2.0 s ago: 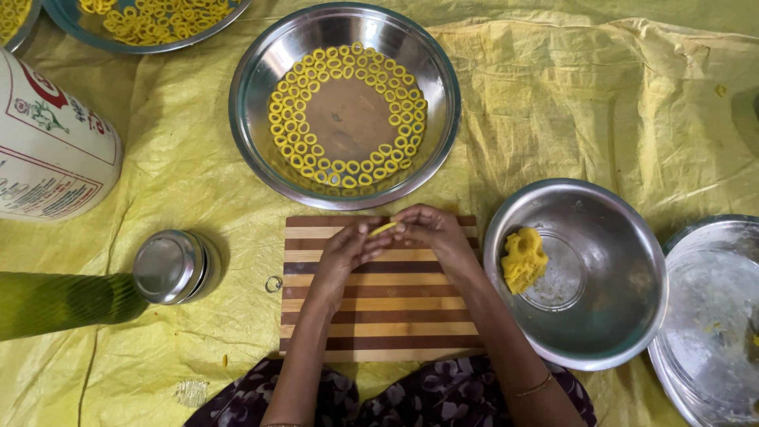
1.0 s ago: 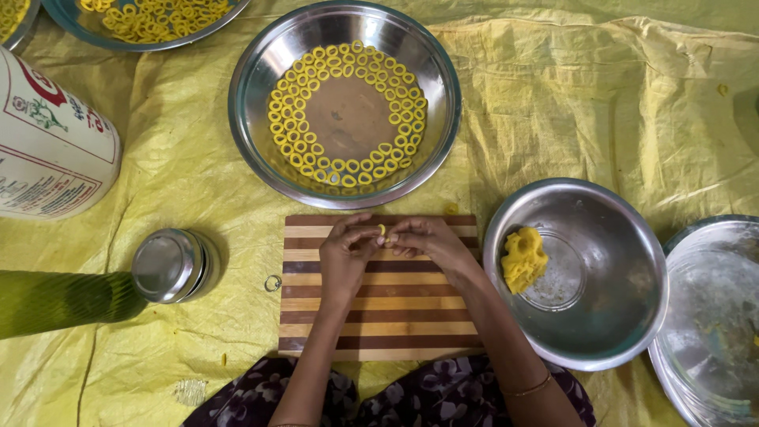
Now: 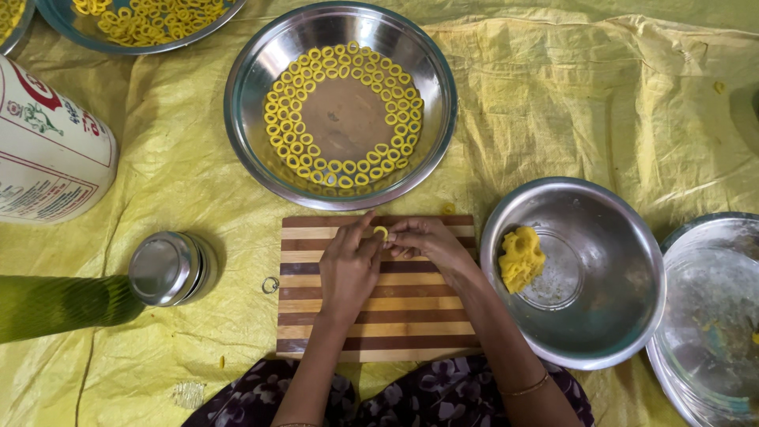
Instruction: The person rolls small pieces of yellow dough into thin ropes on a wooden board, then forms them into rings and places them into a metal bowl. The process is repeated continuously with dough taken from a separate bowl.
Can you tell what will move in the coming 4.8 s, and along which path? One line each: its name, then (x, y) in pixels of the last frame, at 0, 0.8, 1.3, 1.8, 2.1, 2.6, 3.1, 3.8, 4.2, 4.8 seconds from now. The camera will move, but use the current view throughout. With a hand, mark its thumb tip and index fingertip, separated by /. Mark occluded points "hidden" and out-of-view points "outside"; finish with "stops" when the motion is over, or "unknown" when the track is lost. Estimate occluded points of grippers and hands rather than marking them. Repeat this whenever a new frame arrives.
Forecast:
yellow dough rope shaped into a ring: (381, 234) (366, 227) (361, 229) (363, 230) (361, 233) (360, 225) (356, 222) (356, 187) hidden hidden
left hand: (376, 246)/(379, 235) (361, 229)/(364, 227) (357, 229)/(360, 229) (353, 225)/(362, 224) (350, 222)/(361, 220) (359, 232)/(362, 217) (363, 238)/(361, 217) (356, 194)/(358, 185) (379, 138)/(385, 129) (378, 133)/(383, 124)
right hand: (394, 236)/(389, 237) (380, 265)/(375, 264) (375, 282)/(365, 273) (375, 280)/(366, 272) (375, 280)/(366, 273) (374, 278)/(368, 273) (373, 278)/(368, 273) (369, 257)/(362, 251) (370, 253)/(363, 248) (374, 252)/(362, 245)

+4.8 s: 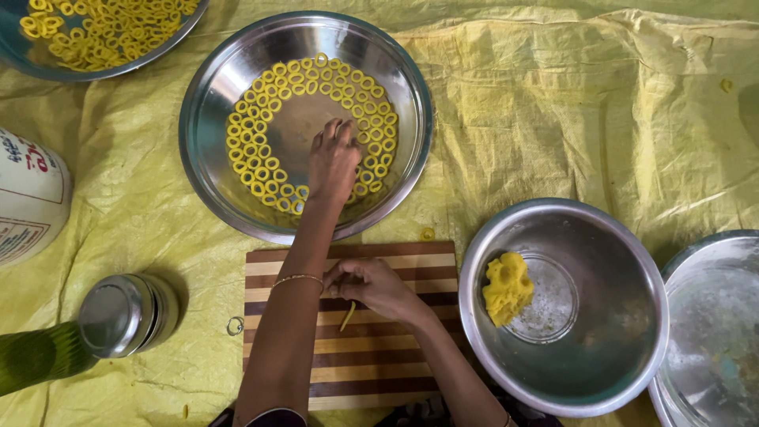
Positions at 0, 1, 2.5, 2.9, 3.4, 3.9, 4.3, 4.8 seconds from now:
short yellow dough strand: (347, 316) (347, 316) (345, 307) (352, 297) (347, 285) (356, 283) (372, 287) hidden
yellow dough piece shaped into a rope and ring: hidden hidden hidden hidden hidden hidden (383, 297) (350, 315)
left hand: (346, 158)/(351, 147) (339, 163)/(346, 157) (328, 331)/(324, 307) (331, 323)/(332, 319) (331, 309)/(333, 283) (333, 304)/(337, 281) (347, 309)/(354, 286) (348, 314)/(353, 298)
right hand: (339, 294)/(326, 287) (339, 296)/(325, 287) (347, 282)/(344, 275) (508, 270)/(510, 259) (507, 309)/(527, 317) (523, 302)/(523, 300) (399, 305)/(398, 290) (362, 319)/(359, 305)

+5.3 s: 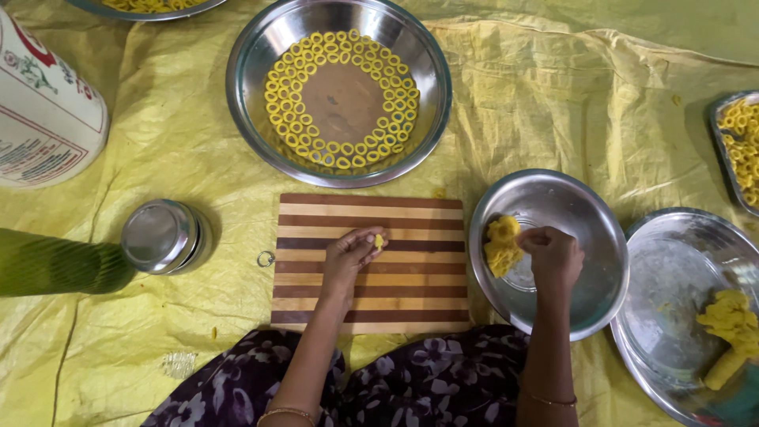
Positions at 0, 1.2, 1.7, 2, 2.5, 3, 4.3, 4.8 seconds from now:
yellow dough piece shaped into a rope and ring: (378, 241) (353, 269) hidden hidden hidden (368, 257) (370, 265) hidden
left hand: (376, 234)/(384, 229) (309, 236)/(347, 215) (318, 234)/(362, 220) (334, 230)/(363, 208) (327, 235)/(361, 217) (322, 229)/(372, 249) (321, 225)/(384, 218) (328, 229)/(364, 205)
right hand: (526, 237)/(528, 233) (323, 226)/(336, 179) (332, 220)/(356, 180) (333, 221)/(349, 190) (347, 205)/(364, 163) (372, 180)/(384, 146) (364, 181)/(383, 147) (325, 218)/(346, 190)

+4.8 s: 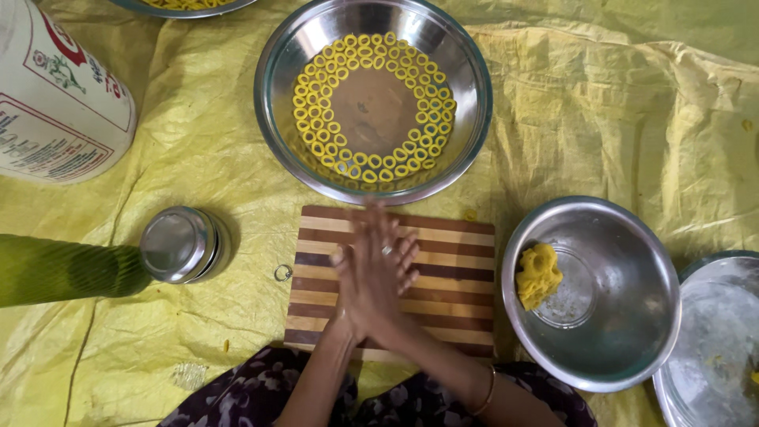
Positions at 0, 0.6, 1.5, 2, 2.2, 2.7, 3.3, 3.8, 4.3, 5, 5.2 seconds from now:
yellow dough piece shaped into a rope and ring: hidden hidden (384, 296) (368, 288) (361, 285) hidden hidden (378, 294) stops
left hand: (347, 254)/(387, 225) (359, 244)/(393, 221) (346, 248)/(409, 237) (346, 246)/(387, 220) (350, 243)/(399, 228) (350, 242)/(393, 222) (348, 248)/(391, 225) (344, 240)/(413, 241) (338, 256)/(391, 229) (341, 244)/(390, 229) (342, 246)/(400, 234)
right hand: (345, 240)/(369, 209) (349, 243)/(375, 219) (387, 217)/(400, 183) (319, 277)/(331, 230) (362, 222)/(380, 185) (313, 299)/(310, 247) (341, 243)/(345, 203) (381, 210)/(396, 172) (349, 245)/(361, 204) (365, 227)/(393, 200) (367, 222)/(383, 181)

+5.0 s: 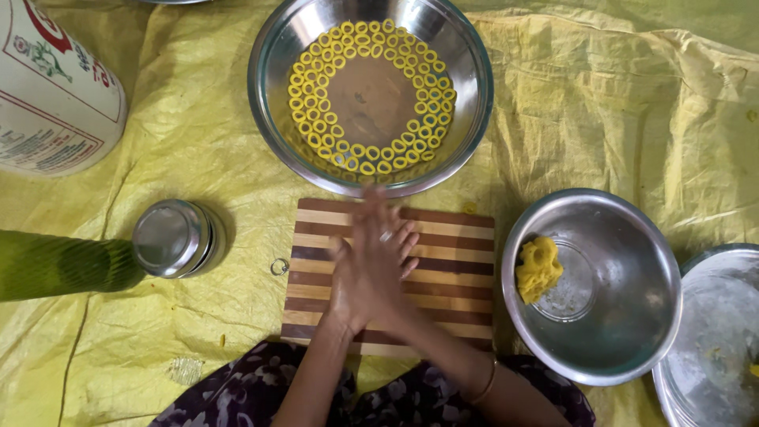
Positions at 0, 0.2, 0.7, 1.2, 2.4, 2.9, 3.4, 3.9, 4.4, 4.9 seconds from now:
yellow dough piece shaped into a rope and ring: (377, 288) (378, 287) (371, 286) (330, 252) (377, 224) (371, 231) (374, 231) (371, 230) (358, 231) (359, 234)
left hand: (339, 240)/(388, 224) (339, 242)/(399, 230) (335, 238)/(391, 222) (260, 233)/(321, 185) (367, 241)/(372, 243) (368, 238)/(370, 229) (374, 244)/(372, 228) (367, 239)/(366, 230) (350, 231)/(353, 234) (344, 230)/(362, 229)
right hand: (362, 223)/(392, 196) (365, 218)/(381, 176) (360, 220)/(385, 184) (354, 230)/(344, 232) (389, 220)/(388, 210) (382, 238)/(379, 236) (382, 233)/(382, 234) (383, 232)/(382, 232) (385, 290)/(380, 282) (383, 284)/(381, 279)

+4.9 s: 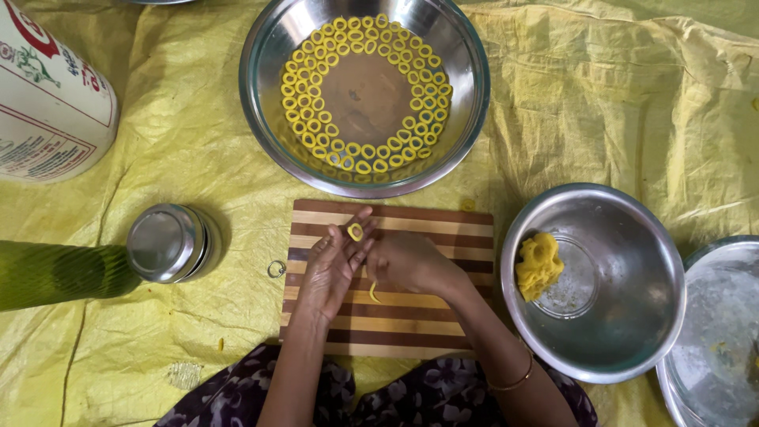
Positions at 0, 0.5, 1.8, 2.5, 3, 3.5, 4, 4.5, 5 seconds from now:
yellow dough piece shaped into a rope and ring: (355, 232) (355, 238) (358, 230) (348, 224) (326, 164) (373, 91) hidden hidden hidden
left hand: (339, 229)/(358, 227) (342, 226)/(359, 236) (351, 229)/(357, 229) (350, 231)/(349, 229) (330, 176)/(321, 163) (377, 99)/(370, 96) (408, 105)/(412, 101) (409, 99)/(412, 97) (401, 121)/(418, 106)
right hand: (381, 283)/(378, 278) (367, 241)/(359, 226) (365, 230)/(359, 218) (375, 228)/(361, 218) (348, 234)/(346, 226) (348, 243)/(348, 242) (351, 245)/(349, 239) (351, 244)/(350, 238) (346, 256)/(343, 244)

